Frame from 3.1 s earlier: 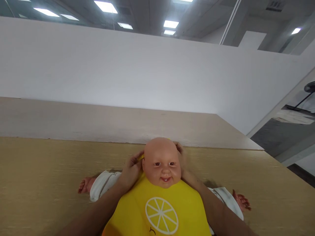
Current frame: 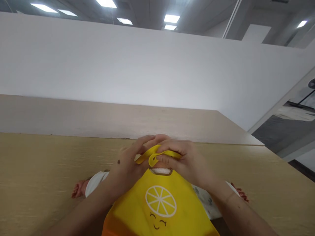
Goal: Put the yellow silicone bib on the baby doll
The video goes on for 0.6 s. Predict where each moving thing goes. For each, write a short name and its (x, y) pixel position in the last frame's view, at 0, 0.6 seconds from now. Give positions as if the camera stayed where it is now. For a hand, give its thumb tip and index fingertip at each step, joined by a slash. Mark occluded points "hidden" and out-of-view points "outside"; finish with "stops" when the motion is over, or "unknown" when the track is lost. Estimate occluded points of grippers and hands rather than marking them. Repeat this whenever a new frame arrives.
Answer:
yellow silicone bib: (160, 206) (221, 205)
left hand: (153, 158)/(155, 139) (143, 145)/(146, 137)
right hand: (160, 157)/(157, 156) (257, 111)/(255, 111)

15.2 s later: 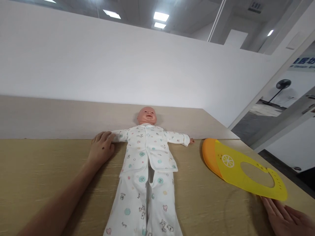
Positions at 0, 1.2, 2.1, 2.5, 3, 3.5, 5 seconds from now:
yellow silicone bib: (230, 164) (180, 157) (150, 138) (148, 136) (148, 138) (147, 141) (147, 142)
baby doll in white pajamas: (148, 154) (148, 154) (148, 154) (148, 154) (148, 154) (148, 148) (148, 150)
left hand: (110, 143)/(115, 136) (140, 156)/(150, 152) (138, 117)/(140, 115) (136, 119)/(137, 119) (136, 120)/(139, 120) (137, 121)/(140, 116) (136, 124)/(136, 118)

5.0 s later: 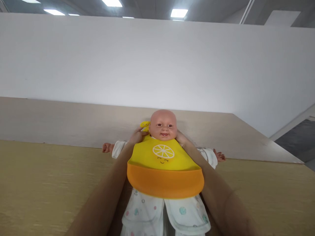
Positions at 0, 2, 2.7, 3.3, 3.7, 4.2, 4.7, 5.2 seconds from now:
left hand: (150, 134)/(150, 126) (149, 127)/(148, 128) (147, 128)/(151, 126) (146, 129)/(150, 127) (147, 128)/(150, 127) (148, 128)/(148, 131) (148, 129)/(149, 133) (149, 133)/(147, 135)

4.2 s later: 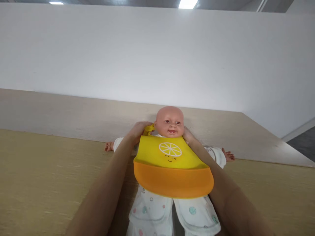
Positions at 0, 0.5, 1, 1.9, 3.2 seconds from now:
left hand: (154, 125)/(154, 128) (154, 125)/(155, 130) (155, 130)/(152, 132) (153, 129)/(147, 133) (154, 126)/(157, 125)

